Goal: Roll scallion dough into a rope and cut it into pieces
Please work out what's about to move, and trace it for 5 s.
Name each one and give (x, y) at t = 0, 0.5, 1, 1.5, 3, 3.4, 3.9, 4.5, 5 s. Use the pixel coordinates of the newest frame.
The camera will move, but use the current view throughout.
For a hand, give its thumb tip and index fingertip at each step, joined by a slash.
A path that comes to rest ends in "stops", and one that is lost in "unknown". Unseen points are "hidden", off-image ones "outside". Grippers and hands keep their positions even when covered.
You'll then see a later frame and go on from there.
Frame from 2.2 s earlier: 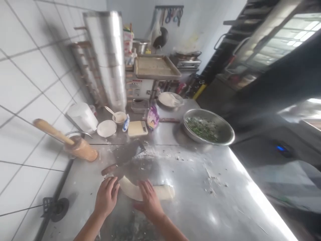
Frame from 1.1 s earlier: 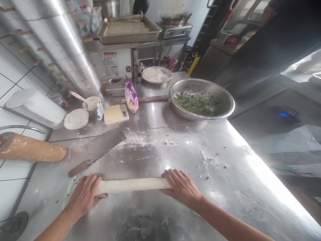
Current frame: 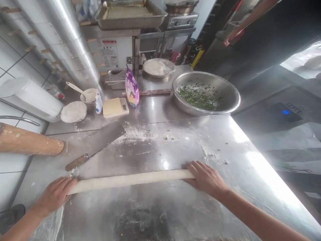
long dough rope: (133, 179) (134, 181) (136, 181) (147, 177) (138, 181) (145, 181) (149, 180) (150, 176) (140, 177)
right hand: (184, 177)/(186, 169) (188, 180)/(190, 169) (185, 185)/(185, 168) (104, 200)/(110, 176) (176, 185)/(177, 170) (181, 185)/(182, 171) (196, 182)/(196, 171) (122, 196)/(124, 171) (100, 190)/(103, 179)

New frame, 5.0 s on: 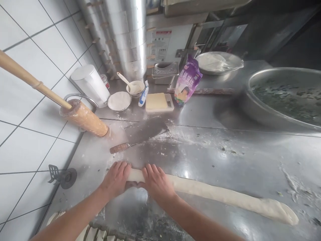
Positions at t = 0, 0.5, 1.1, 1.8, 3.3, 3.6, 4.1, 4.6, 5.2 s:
long dough rope: (191, 187) (193, 188) (198, 191) (206, 195) (201, 191) (193, 187) (188, 184) (188, 183) (192, 187)
wooden-handled cleaver: (141, 134) (141, 134) (141, 134) (141, 134) (126, 152) (125, 168) (128, 166) (131, 163) (139, 166)
left hand: (134, 178)/(131, 167) (126, 175)/(127, 171) (147, 184)/(143, 170) (177, 195)/(173, 178) (107, 183)/(112, 169) (108, 201)/(113, 188) (118, 212)/(118, 183) (120, 202)/(123, 181) (129, 216)/(130, 188)
right hand: (139, 184)/(145, 175) (151, 188)/(156, 175) (185, 197)/(189, 180) (230, 208)/(234, 194) (143, 186)/(143, 171) (132, 177)/(128, 167) (131, 173)/(130, 165) (133, 175)/(132, 166) (140, 177)/(137, 169)

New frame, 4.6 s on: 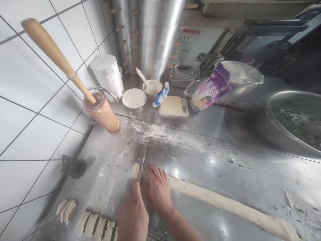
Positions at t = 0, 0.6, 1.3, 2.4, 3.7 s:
long dough rope: (206, 195) (209, 200) (212, 199) (218, 204) (227, 210)
wooden-handled cleaver: (142, 164) (151, 169) (156, 173) (163, 168) (179, 176)
left hand: (133, 202)/(136, 182) (142, 216)/(144, 190) (151, 219)/(152, 195) (165, 222)/(163, 200) (186, 229)/(182, 205)
right hand: (147, 177)/(146, 168) (153, 180)/(151, 172) (161, 183)/(159, 174) (179, 191)/(177, 179) (196, 201)/(192, 186)

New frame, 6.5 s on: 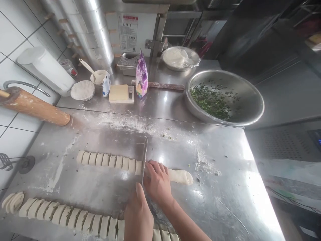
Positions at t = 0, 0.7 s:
right hand: (148, 173)/(145, 164) (155, 175)/(152, 166)

